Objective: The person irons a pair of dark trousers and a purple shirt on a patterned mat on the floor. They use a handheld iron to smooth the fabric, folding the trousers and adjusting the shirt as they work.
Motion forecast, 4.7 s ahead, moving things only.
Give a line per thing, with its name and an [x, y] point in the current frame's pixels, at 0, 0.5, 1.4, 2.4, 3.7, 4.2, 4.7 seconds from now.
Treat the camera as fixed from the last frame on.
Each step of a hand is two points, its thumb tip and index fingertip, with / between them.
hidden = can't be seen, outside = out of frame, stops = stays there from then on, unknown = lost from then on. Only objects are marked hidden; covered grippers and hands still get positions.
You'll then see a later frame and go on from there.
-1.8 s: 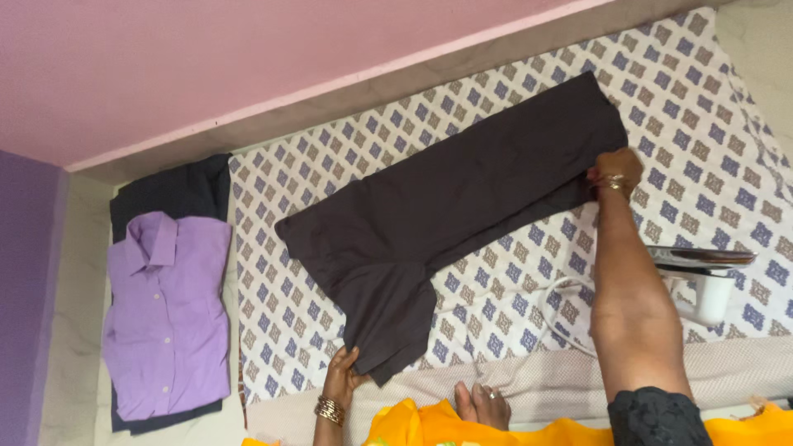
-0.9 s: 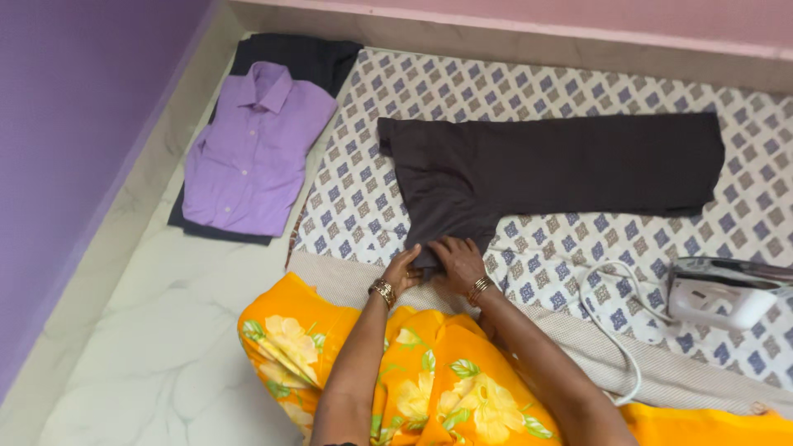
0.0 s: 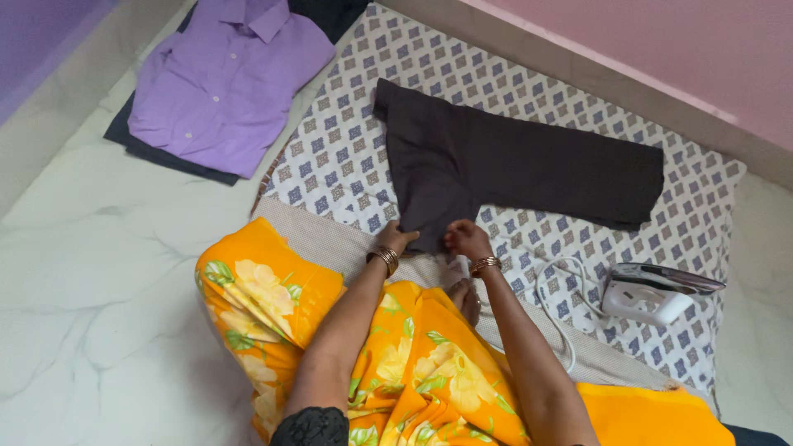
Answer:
dark brown short-sleeved shirt: [502, 161] [500, 158] [496, 160] [502, 159] [484, 160] [497, 165] [488, 175]
left hand: [421, 230]/[404, 217] [426, 225]/[424, 218] [405, 232]/[392, 239] [423, 249]/[408, 252] [414, 199]/[411, 187] [384, 112]/[366, 110] [371, 100]/[356, 107]
right hand: [454, 229]/[450, 226] [490, 214]/[466, 216] [464, 246]/[474, 244] [490, 235]/[494, 239] [734, 300]/[759, 306] [634, 315]/[644, 312] [636, 318]/[639, 318]

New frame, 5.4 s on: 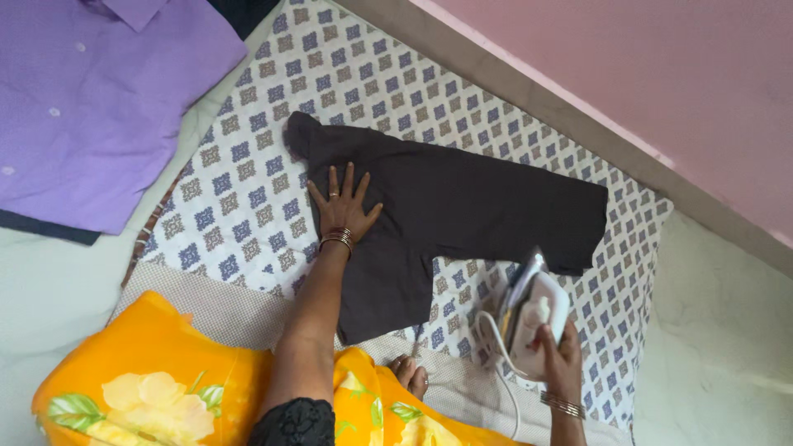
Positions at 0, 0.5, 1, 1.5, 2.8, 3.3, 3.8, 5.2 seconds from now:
white electric iron: [533, 312] [419, 219] [412, 199] [462, 194] [551, 194] [580, 194] [595, 196] [605, 244]
right hand: [543, 327]/[544, 318] [427, 237]/[445, 206] [425, 215]/[439, 190] [472, 204]/[491, 185] [539, 203]/[563, 194] [562, 193]/[584, 190] [579, 195]/[601, 194] [595, 248]/[618, 241]

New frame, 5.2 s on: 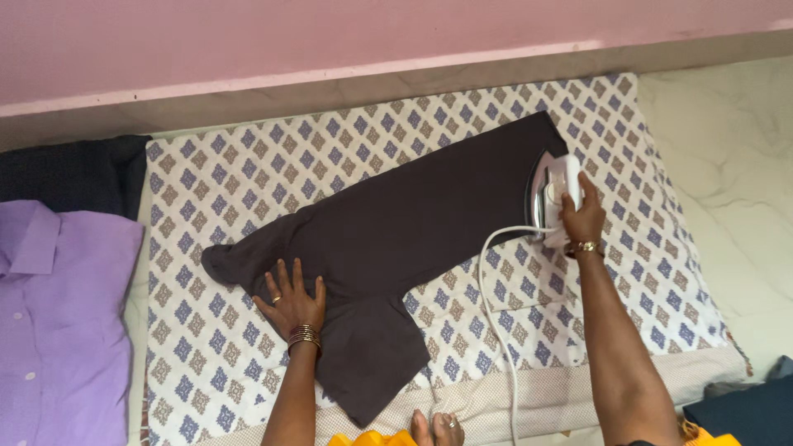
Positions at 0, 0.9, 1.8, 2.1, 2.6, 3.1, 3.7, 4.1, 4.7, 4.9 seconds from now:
white electric iron: [554, 196] [551, 163] [529, 247] [525, 234] [506, 173] [492, 212] [478, 204] [461, 193] [462, 233] [444, 204]
left hand: [317, 278]/[294, 259] [317, 276]/[293, 256] [372, 342]/[361, 311] [376, 342]/[364, 311] [381, 343]/[369, 312] [382, 347]/[371, 316] [385, 347]/[372, 315] stops
right hand: [565, 192]/[583, 171] [556, 158]/[572, 136] [541, 246]/[548, 219] [537, 233]/[544, 206] [514, 169]/[519, 144] [500, 210]/[503, 181] [490, 204]/[491, 176] [468, 190]/[470, 164] [474, 233]/[472, 205] [455, 203]/[454, 176]

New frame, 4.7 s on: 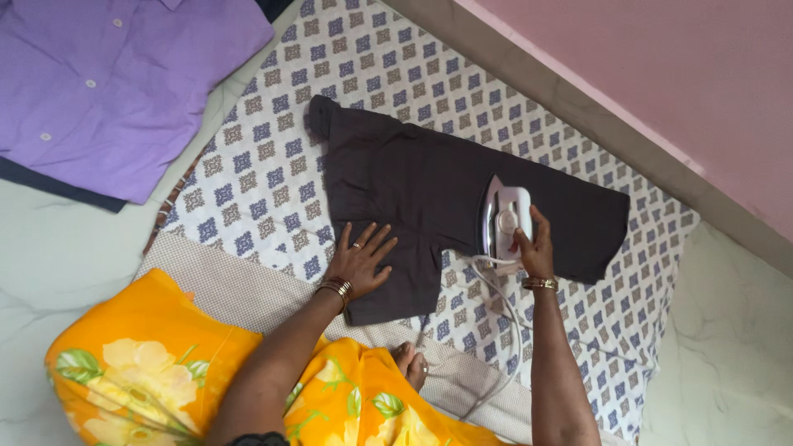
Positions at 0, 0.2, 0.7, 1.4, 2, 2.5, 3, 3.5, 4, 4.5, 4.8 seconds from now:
dark brown short-sleeved shirt: [446, 201] [446, 201] [446, 201] [446, 201] [446, 201] [446, 201] [446, 201] [446, 201] [446, 201] [465, 187] [470, 193]
white electric iron: [506, 223] [508, 190] [489, 197] [476, 183] [457, 214] [424, 207] [421, 192] [452, 248] [443, 274] [414, 254] [403, 261]
left hand: [389, 267]/[394, 236] [391, 266]/[396, 234] [388, 267]/[394, 234] [390, 267]/[395, 235] [389, 269]/[393, 237] [389, 268]/[391, 235] [390, 270]/[390, 239] [380, 301]/[390, 270] [377, 300]/[386, 283] [377, 294]/[385, 281] [364, 267]/[365, 268]
right hand: [517, 229]/[531, 207] [518, 196]/[534, 175] [498, 196]/[513, 175] [485, 185]/[499, 165] [466, 218]/[478, 193] [433, 205]/[445, 177] [429, 195]/[439, 167] [462, 248]/[471, 220] [454, 274]/[453, 245] [426, 256]/[425, 226] [414, 264]/[411, 234]

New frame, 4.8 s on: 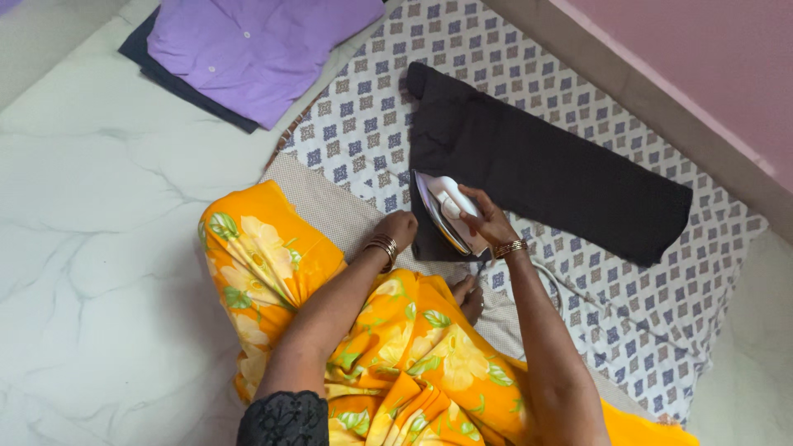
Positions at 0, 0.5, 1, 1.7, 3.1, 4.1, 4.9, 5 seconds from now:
white electric iron: [450, 213] [455, 237] [471, 231] [507, 247] [446, 137] [443, 119] [482, 149] [482, 153]
left hand: [413, 222]/[413, 224] [406, 206]/[405, 216] [422, 235]/[412, 227] [429, 229]/[414, 224] [417, 231]/[413, 223] [413, 226]/[407, 210] [414, 219]/[409, 207] [417, 212]/[414, 203]
right hand: [459, 217]/[460, 191] [468, 246]/[464, 220] [482, 238]/[487, 209] [516, 248]/[528, 223] [453, 134]/[463, 107] [449, 112]/[465, 89] [488, 147]/[507, 128] [487, 150]/[508, 131]

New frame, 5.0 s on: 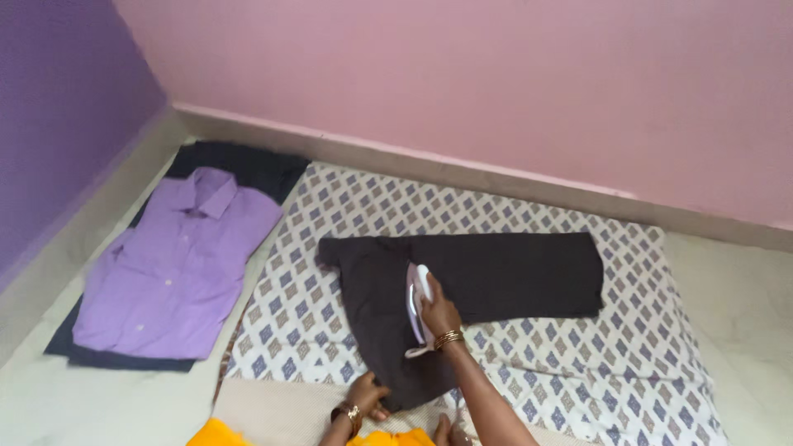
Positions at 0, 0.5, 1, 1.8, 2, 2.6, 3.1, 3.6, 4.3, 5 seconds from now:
white electric iron: [420, 301] [422, 298] [432, 308] [518, 269] [537, 259] [579, 274] [594, 336] [595, 358] [583, 338] [594, 333]
left hand: [391, 385]/[385, 375] [376, 337]/[360, 344] [395, 344]/[386, 318] [385, 338]/[376, 313] [383, 338]/[376, 315] [383, 340]/[377, 316] [383, 337]/[376, 312] [395, 362]/[386, 339] [424, 325]/[414, 303] [427, 321]/[419, 296]
right hand: [422, 297]/[432, 273] [422, 299]/[436, 277] [433, 318]/[447, 295] [518, 268]/[537, 257] [539, 258]/[559, 249] [583, 270]/[604, 263] [598, 331]/[623, 321] [598, 356]/[614, 357] [587, 335]/[609, 332] [590, 351]/[613, 348]

